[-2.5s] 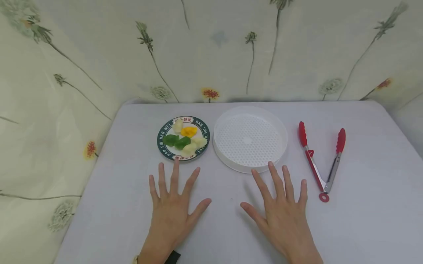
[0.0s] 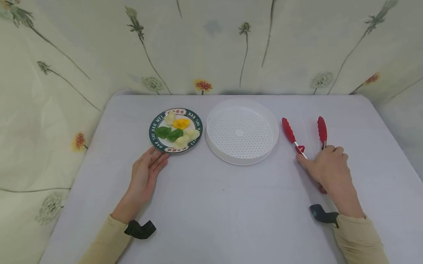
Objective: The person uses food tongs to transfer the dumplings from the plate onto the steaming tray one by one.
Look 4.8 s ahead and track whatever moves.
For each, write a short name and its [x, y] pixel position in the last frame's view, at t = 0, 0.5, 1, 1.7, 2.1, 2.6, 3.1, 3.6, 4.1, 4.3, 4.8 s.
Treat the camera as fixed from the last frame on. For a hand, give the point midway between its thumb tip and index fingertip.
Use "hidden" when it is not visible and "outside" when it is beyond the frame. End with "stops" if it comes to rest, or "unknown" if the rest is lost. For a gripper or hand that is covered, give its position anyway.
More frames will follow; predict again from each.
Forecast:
red-tipped metal food tongs: [311, 150] [312, 149] [312, 143] [277, 142] [256, 148] [227, 156] [206, 155] [204, 153] stops
right hand: [317, 157] [316, 155] [317, 147] [282, 144] [261, 151] [233, 159] [214, 160] stops

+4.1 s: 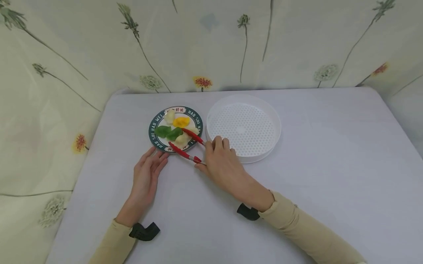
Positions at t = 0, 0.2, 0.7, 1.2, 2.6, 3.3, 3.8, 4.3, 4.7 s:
red-tipped metal food tongs: [202, 153] [202, 153] [202, 151] [204, 151] [237, 126] [238, 130] [237, 127] [211, 143] [209, 145]
white dumpling: [181, 139] [181, 139] [181, 139] [185, 139] [219, 112] [222, 121] stops
right hand: [212, 158] [212, 158] [212, 158] [214, 157] [246, 133] [247, 137] [246, 135] [221, 149] [218, 149]

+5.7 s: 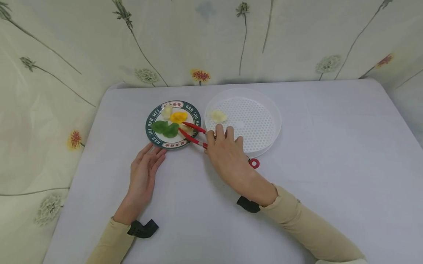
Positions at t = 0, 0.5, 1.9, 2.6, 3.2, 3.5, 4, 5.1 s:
red-tipped metal food tongs: [207, 139] [228, 123] [242, 119] [202, 140] [195, 141] [194, 140] [194, 141] [198, 139]
white dumpling: [187, 129] [203, 108] [227, 111] stops
right hand: [218, 145] [236, 129] [251, 126] [213, 144] [205, 144] [204, 144] [204, 145] [209, 141]

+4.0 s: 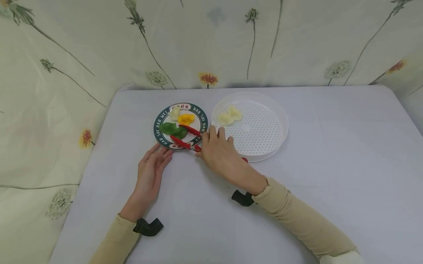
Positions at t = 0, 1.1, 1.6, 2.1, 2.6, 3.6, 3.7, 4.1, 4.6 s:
red-tipped metal food tongs: [201, 143] [205, 140] [228, 130] [256, 122] [272, 120] [272, 124] [273, 124] [272, 122] [266, 121]
green dumpling: [180, 133] [181, 128] [202, 114] [229, 104] [248, 103] [250, 110] stops
right hand: [211, 146] [216, 143] [237, 135] [263, 126] [280, 126] [279, 130] [280, 130] [278, 128] [272, 124]

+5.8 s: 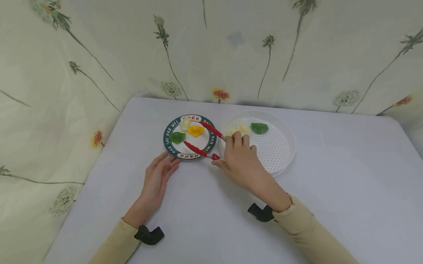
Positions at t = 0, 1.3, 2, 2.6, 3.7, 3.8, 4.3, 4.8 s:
red-tipped metal food tongs: [220, 148] [213, 146] [241, 146] [266, 157] [263, 160] [263, 158] [244, 153] [222, 152]
yellow dumpling: [196, 131] [193, 135] [213, 130] [237, 137] [235, 147] stops
right hand: [228, 152] [222, 148] [247, 152] [273, 162] [269, 164] [269, 162] [251, 158] [231, 157]

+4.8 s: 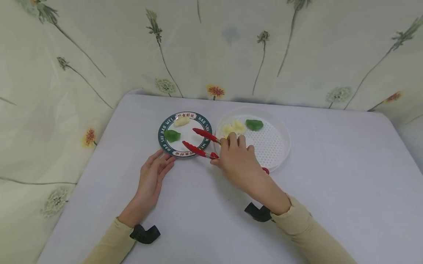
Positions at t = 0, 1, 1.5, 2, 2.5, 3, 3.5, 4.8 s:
red-tipped metal food tongs: [217, 149] [194, 145] [194, 147] [194, 146] [198, 146] [206, 148] [216, 150] [265, 146]
green dumpling: [172, 136] [172, 136] [172, 137] [173, 137] [175, 137] [181, 137] [190, 138] [237, 129]
right hand: [226, 154] [204, 149] [203, 148] [203, 148] [207, 150] [215, 152] [225, 155] [271, 151]

